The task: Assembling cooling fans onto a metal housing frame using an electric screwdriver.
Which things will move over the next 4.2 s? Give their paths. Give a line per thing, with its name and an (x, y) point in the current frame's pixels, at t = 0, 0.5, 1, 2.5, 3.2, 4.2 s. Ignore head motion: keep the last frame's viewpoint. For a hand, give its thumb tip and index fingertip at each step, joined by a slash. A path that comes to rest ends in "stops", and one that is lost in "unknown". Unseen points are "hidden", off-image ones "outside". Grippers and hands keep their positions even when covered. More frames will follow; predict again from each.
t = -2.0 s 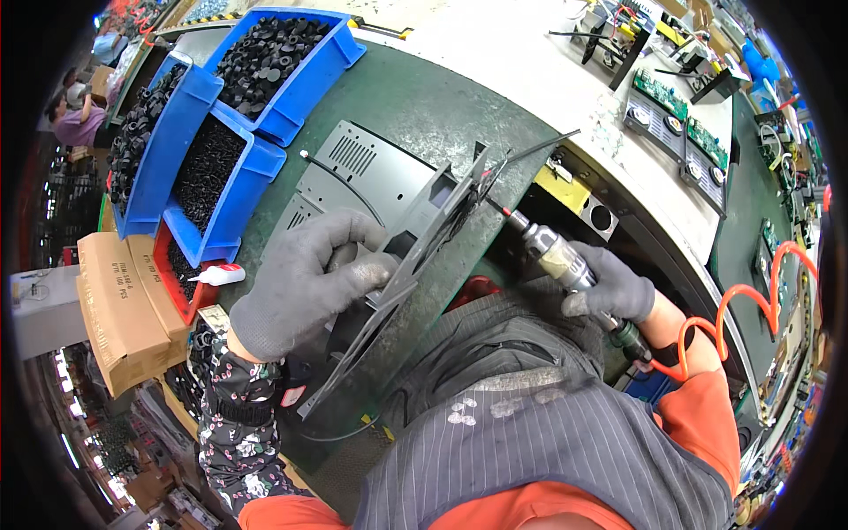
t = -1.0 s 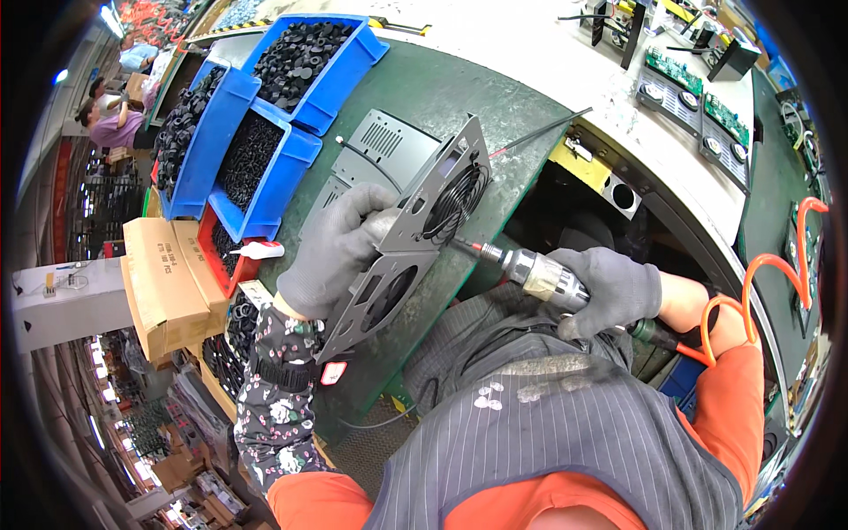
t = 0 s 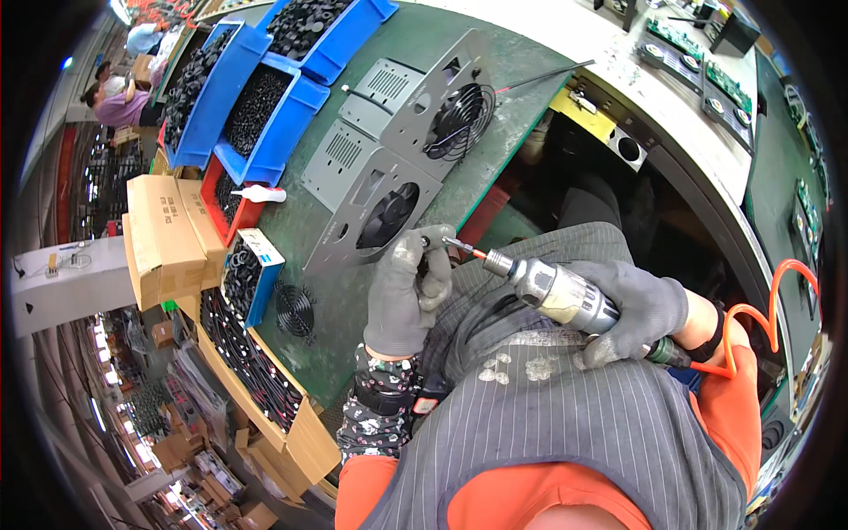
silver power screwdriver: (563, 297) (568, 298) (558, 245) (539, 240) (532, 239) (561, 284)
left hand: (408, 232)/(444, 235) (431, 222)/(449, 242) (460, 250)/(427, 211) (423, 144)/(412, 105) (423, 113)/(383, 126) (428, 232)/(448, 214)
right hand: (591, 365)/(555, 302) (595, 366)/(557, 305) (574, 316)/(544, 238) (563, 312)/(524, 233) (545, 310)/(520, 253) (586, 352)/(553, 293)

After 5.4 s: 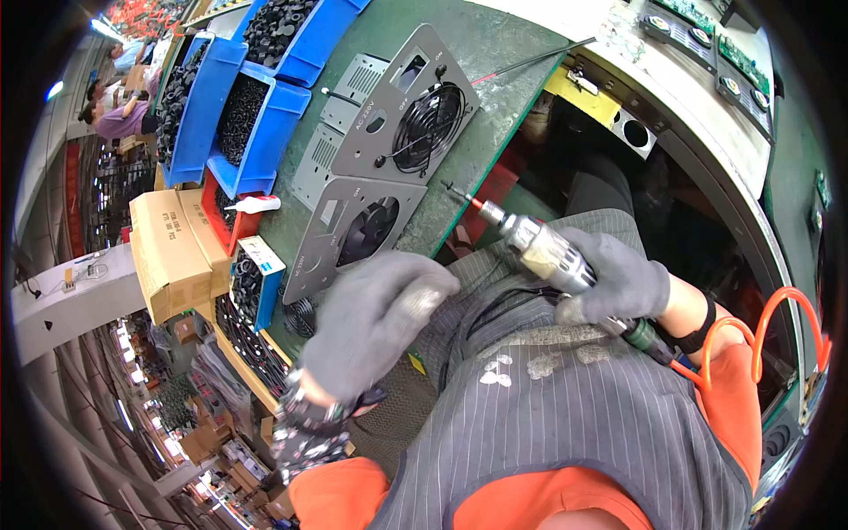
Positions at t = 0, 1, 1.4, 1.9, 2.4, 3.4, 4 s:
silver power screwdriver: (554, 260) (522, 255) (516, 254) (536, 248) (584, 285) (571, 306) (584, 292)
left hand: (437, 276)/(430, 265) (386, 153)/(357, 163) (385, 157)/(365, 160) (360, 190)/(348, 166) (443, 229)/(460, 223) (443, 213)/(445, 259) (458, 199)/(457, 241)
right hand: (559, 323)/(539, 266) (523, 312)/(510, 262) (514, 304)/(503, 264) (535, 308)/(527, 258) (593, 360)/(570, 283) (595, 374)/(564, 300) (600, 362)/(572, 285)

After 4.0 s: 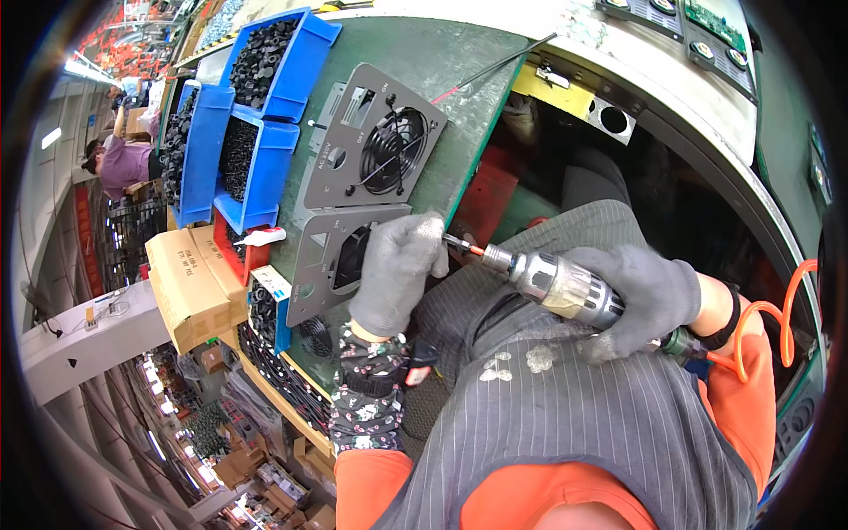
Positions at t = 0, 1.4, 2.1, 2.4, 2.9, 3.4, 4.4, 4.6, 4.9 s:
silver power screwdriver: (570, 289) (540, 192) (571, 215) (549, 280) (523, 316) (517, 318) (515, 308) (511, 329) (522, 339)
black wire fan grille: (314, 337) (314, 337) (314, 337) (314, 337) (314, 337) (314, 337) (308, 337) (292, 358) (388, 353)
left hand: (434, 216)/(441, 254) (359, 182)/(349, 151) (392, 279)/(417, 259) (417, 271)/(437, 241) (380, 283)/(393, 237) (383, 278)/(389, 234) (296, 344)/(287, 337) (276, 361)/(284, 363) (374, 340)/(367, 358)
right hand: (593, 358)/(559, 283) (546, 247)/(526, 198) (579, 275)/(560, 219) (568, 348)/(534, 276) (537, 379)/(511, 313) (532, 380)/(510, 321) (540, 371)/(516, 305) (533, 393)/(507, 328) (542, 405)/(517, 337)

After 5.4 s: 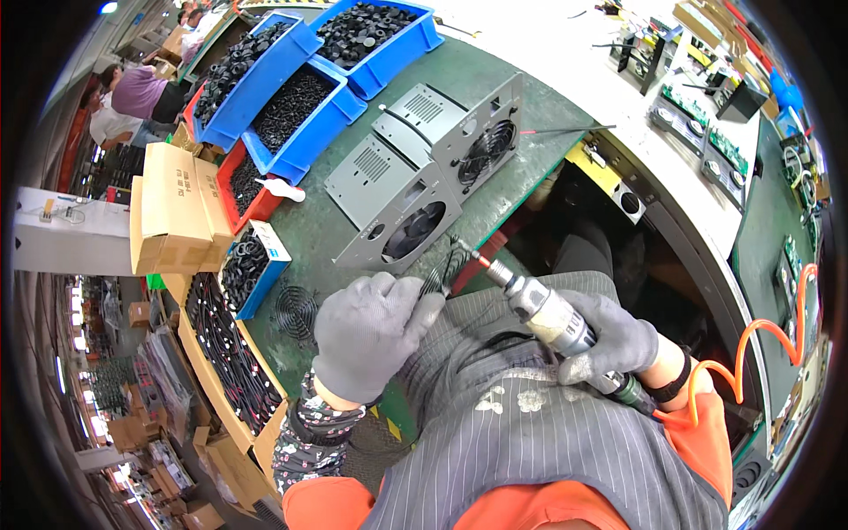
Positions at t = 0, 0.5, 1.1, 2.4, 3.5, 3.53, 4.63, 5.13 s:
silver power screwdriver: (553, 319) (547, 278) (565, 280) (576, 283) (521, 299) (522, 303) (524, 304) (500, 363)
black wire fan grille: (437, 276) (429, 237) (438, 233) hidden (434, 233) (433, 235) (419, 243) (419, 243)
left hand: (434, 293)/(409, 301) (414, 285)/(409, 272) (421, 227)/(425, 236) (405, 226)/(413, 230) (354, 249)/(366, 236) (354, 249)/(366, 235) (354, 292)/(371, 277) (356, 310)/(377, 326)
right hand: (558, 385)/(536, 327) (557, 346)/(530, 282) (573, 349)/(547, 283) (584, 363)/(559, 284) (529, 350)/(512, 302) (529, 355)/(509, 306) (527, 351)/(521, 310) (516, 427)/(498, 373)

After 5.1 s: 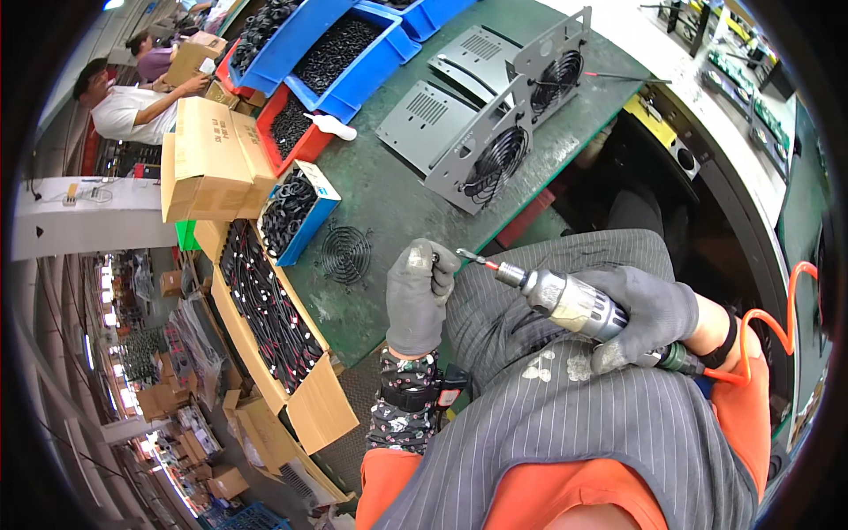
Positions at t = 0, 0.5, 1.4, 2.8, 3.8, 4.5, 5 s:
silver power screwdriver: (575, 305) (570, 314) (576, 285) (556, 305) (550, 301) (563, 281) (573, 291)
left hand: (418, 245)/(439, 264) (449, 243)/(458, 264) (487, 199)/(466, 181) (406, 222)/(419, 199) (437, 234)/(455, 236) (433, 196)/(443, 196) (408, 211)/(406, 183)
right hand: (591, 375)/(570, 317) (586, 377)/(561, 323) (594, 364)/(563, 296) (569, 361)/(550, 308) (562, 356)/(551, 300) (569, 328)/(559, 282) (577, 346)/(566, 294)

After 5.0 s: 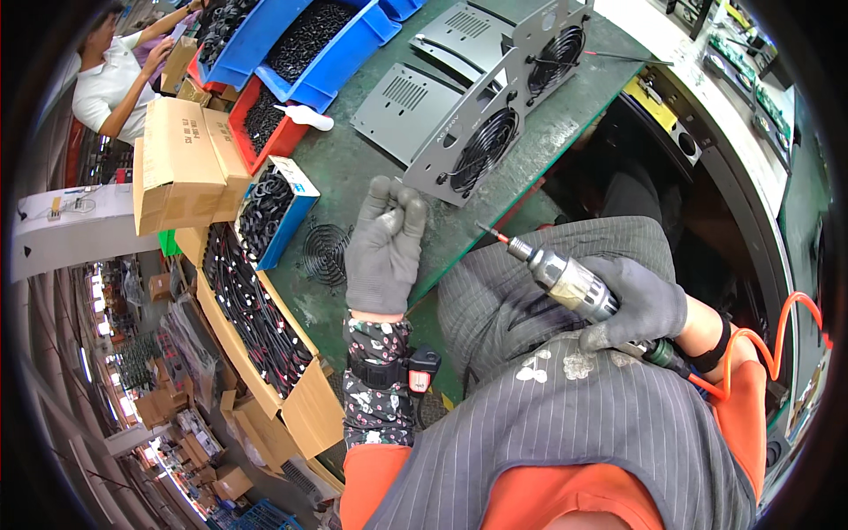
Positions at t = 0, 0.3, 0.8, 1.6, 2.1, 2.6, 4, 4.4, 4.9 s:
silver power screwdriver: (575, 288) (554, 297) (549, 303) (576, 302) (595, 232) (616, 233) (805, 192) stops
grey metal fan housing: (453, 130) (453, 130) (453, 130) (453, 130) (451, 134) (447, 137) (514, 128) stops
black wire fan grille: (485, 150) (485, 150) (485, 150) (485, 150) (481, 153) (473, 155) (534, 152) stops
left hand: (393, 206)/(389, 174) (401, 232)/(411, 205) (410, 252)/(427, 227) (430, 251)/(437, 229) (481, 192)/(457, 149) (471, 191)/(454, 156) (732, 284)/(749, 229) (712, 314)/(709, 255) (643, 244)/(634, 230)
right hand: (582, 346)/(568, 290) (570, 362)/(545, 300) (570, 368)/(545, 306) (604, 355)/(581, 303) (612, 278)/(591, 225) (645, 278)/(624, 231) unknown

